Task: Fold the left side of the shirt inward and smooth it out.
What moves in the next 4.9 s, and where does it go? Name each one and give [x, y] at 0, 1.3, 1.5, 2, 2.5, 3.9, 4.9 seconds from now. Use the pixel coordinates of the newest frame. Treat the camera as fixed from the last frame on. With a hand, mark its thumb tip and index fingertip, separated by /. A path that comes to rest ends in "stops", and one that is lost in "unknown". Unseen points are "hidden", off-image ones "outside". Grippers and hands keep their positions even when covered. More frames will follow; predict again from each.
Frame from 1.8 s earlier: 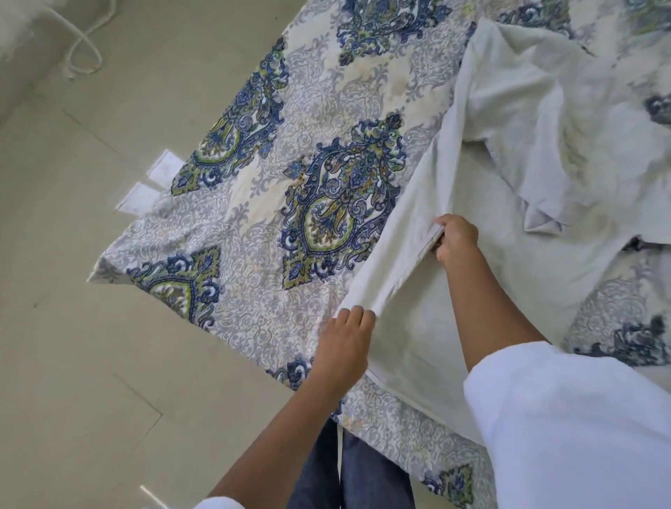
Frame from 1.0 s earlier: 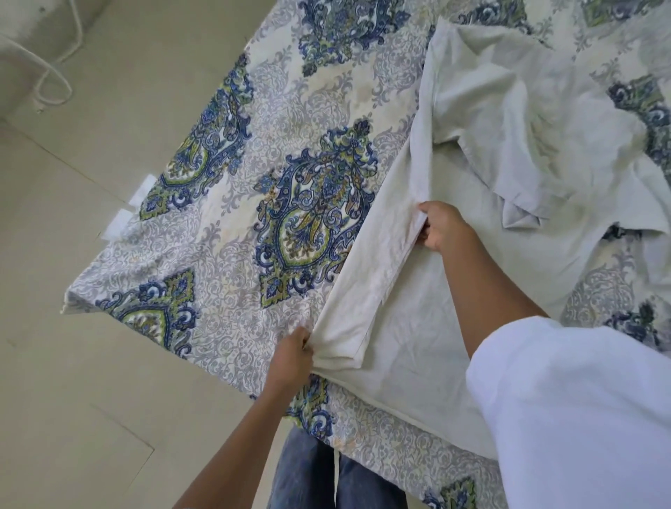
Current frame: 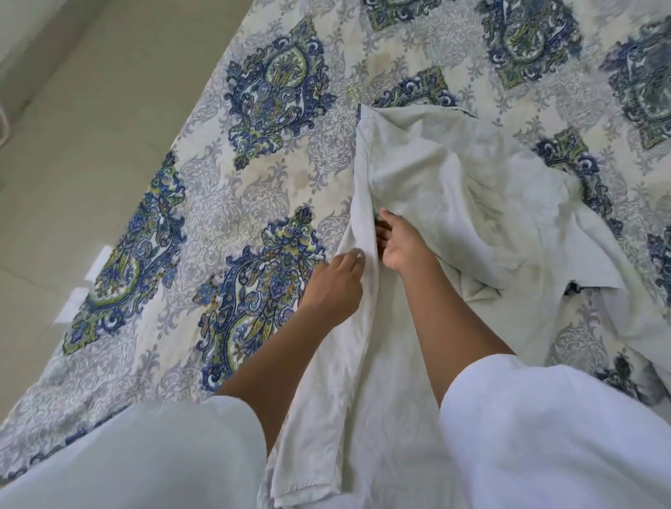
white long-sleeved shirt: [435, 294] [433, 270] [432, 269] [437, 263] [447, 299] [451, 345] [446, 317]
left hand: [358, 276]/[361, 247] [367, 112]/[389, 104] [384, 92]/[386, 94] [375, 209]/[369, 210] [346, 280]/[337, 282] [326, 452]/[339, 409] [430, 263]/[439, 270]
right hand: [377, 211]/[371, 220] [421, 136]/[422, 143] [451, 130]/[447, 134] [402, 124]/[412, 126] [401, 210]/[411, 210] [353, 437]/[341, 428] [484, 286]/[474, 275]

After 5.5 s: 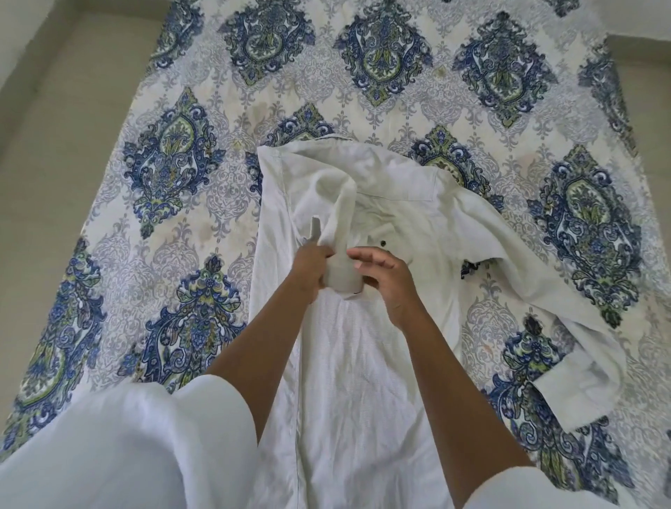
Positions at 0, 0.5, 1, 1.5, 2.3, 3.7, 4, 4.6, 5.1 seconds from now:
white long-sleeved shirt: [365, 315] [355, 315] [360, 328] [358, 342] [369, 332] [360, 321] [366, 308] [350, 341] [350, 344]
left hand: [333, 250]/[338, 246] [323, 274]/[331, 272] [383, 170]/[384, 201] [446, 256]/[413, 177] [466, 291]/[474, 281] [317, 230]/[326, 233] [341, 273]/[344, 262] [269, 220]/[284, 260] [280, 342]/[285, 346]
right hand: [355, 267]/[345, 253] [372, 246]/[392, 246] [389, 197]/[387, 202] [450, 180]/[443, 229] [495, 271]/[490, 291] [478, 233]/[476, 220] [483, 225]/[480, 221] [274, 356]/[252, 335] [263, 495]/[235, 483]

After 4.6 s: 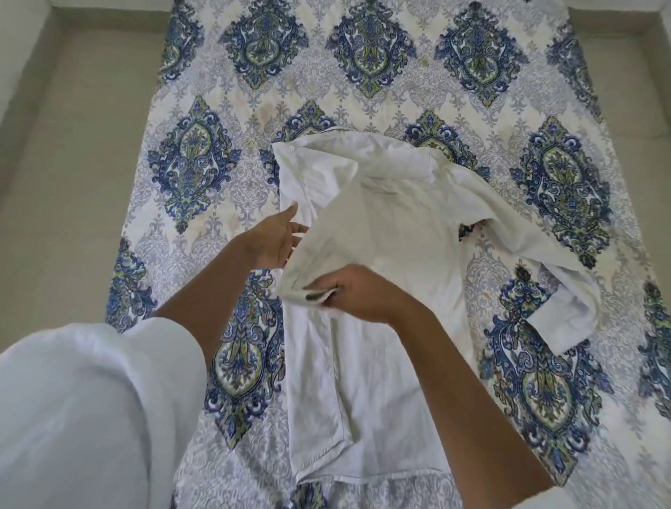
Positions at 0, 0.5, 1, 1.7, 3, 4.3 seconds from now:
left hand: [297, 202]/[312, 234] [317, 301]/[318, 308] [336, 331]/[320, 297] [274, 354]/[255, 319] [275, 174]/[271, 178] [275, 179]/[258, 159]
right hand: [322, 301]/[303, 288] [320, 416]/[294, 414] [325, 427]/[296, 414] [331, 477]/[311, 452] [320, 208]/[323, 205] [313, 213]/[305, 208]

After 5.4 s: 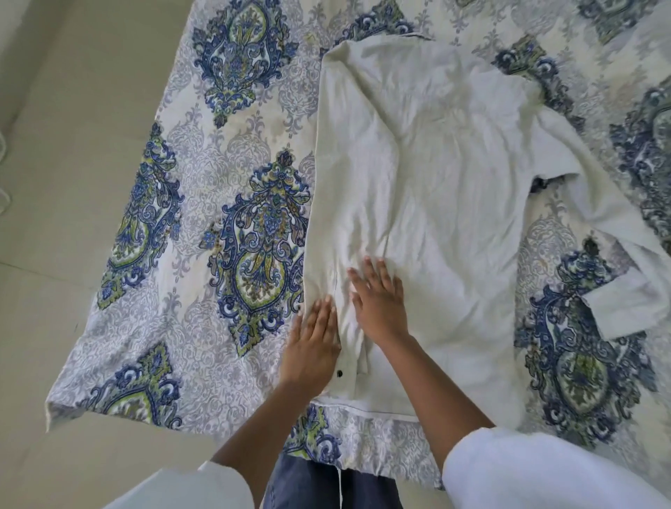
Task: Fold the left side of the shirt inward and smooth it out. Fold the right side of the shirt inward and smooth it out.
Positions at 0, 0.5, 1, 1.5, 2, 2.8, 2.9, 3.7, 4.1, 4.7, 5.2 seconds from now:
white long-sleeved shirt: [419, 215] [416, 222] [416, 225] [416, 225] [428, 204] [424, 196] [430, 197] [385, 202] [396, 206] [410, 223] [400, 238]
left hand: [333, 343]/[327, 310] [347, 340]/[342, 304] [424, 217]/[425, 223] [512, 194]/[516, 188] [548, 153]/[550, 161] [567, 81]/[559, 101] [579, 72]/[565, 105] [454, 96]/[446, 103] [496, 203]/[506, 187] [550, 240]/[534, 254] [359, 158]/[349, 163]
right hand: [355, 293]/[349, 270] [369, 316]/[362, 318] [469, 242]/[459, 238] [539, 252]/[535, 235] [651, 150]/[633, 144] [605, 142]/[607, 134] [583, 144]/[596, 123] [425, 207]/[415, 192] [499, 254]/[490, 239] [539, 269]/[544, 259] [503, 329]/[521, 324]

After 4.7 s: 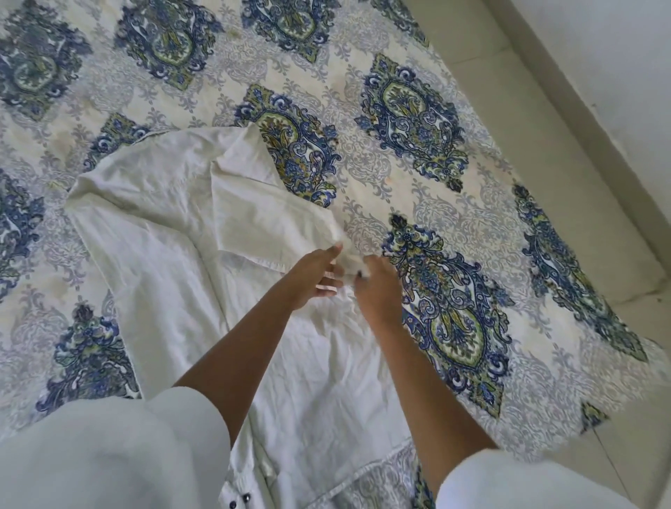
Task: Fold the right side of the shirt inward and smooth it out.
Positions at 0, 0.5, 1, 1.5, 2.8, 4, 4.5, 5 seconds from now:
white long-sleeved shirt: [236, 299] [246, 312] [248, 313] [236, 314] [223, 306] [224, 294] [222, 301] [225, 300]
left hand: [345, 248]/[345, 264] [134, 282]/[136, 287] [172, 290]/[164, 289] [302, 278]/[280, 271] [209, 239]/[216, 227] [318, 426]/[314, 423] [297, 383]/[294, 401] [272, 342]/[270, 350]
right hand: [360, 272]/[361, 258] [370, 339]/[385, 321] [356, 344]/[354, 332] [318, 384]/[318, 377] [327, 461]/[326, 414] [363, 437]/[370, 421] [330, 371]/[337, 380] [319, 324]/[318, 329]

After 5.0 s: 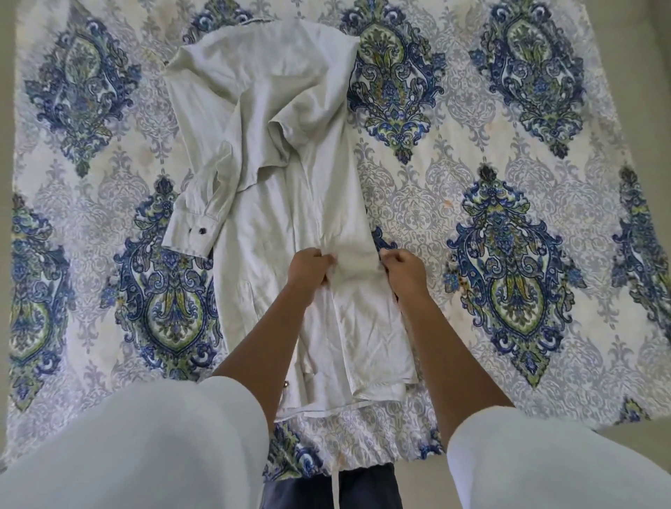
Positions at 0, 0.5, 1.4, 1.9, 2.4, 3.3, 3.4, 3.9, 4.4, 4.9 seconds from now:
white long-sleeved shirt: [291, 210] [292, 204] [289, 208] [289, 207] [288, 211] [289, 210] [289, 210] [289, 210] [290, 205] [284, 196]
left hand: [333, 259]/[331, 264] [355, 321]/[352, 317] [387, 374]/[390, 367] [369, 379]/[374, 377] [304, 431]/[301, 405] [303, 325]/[303, 326] [298, 299]/[300, 301] [283, 205]/[292, 205] [272, 106]/[261, 91] [230, 90]/[228, 96]
right hand: [383, 253]/[378, 259] [371, 312]/[386, 300] [407, 394]/[407, 353] [415, 385]/[416, 376] [357, 425]/[352, 407] [334, 327]/[323, 321] [333, 305]/[320, 299] [330, 221]/[320, 221] [320, 129]/[310, 130] [350, 72]/[346, 66]

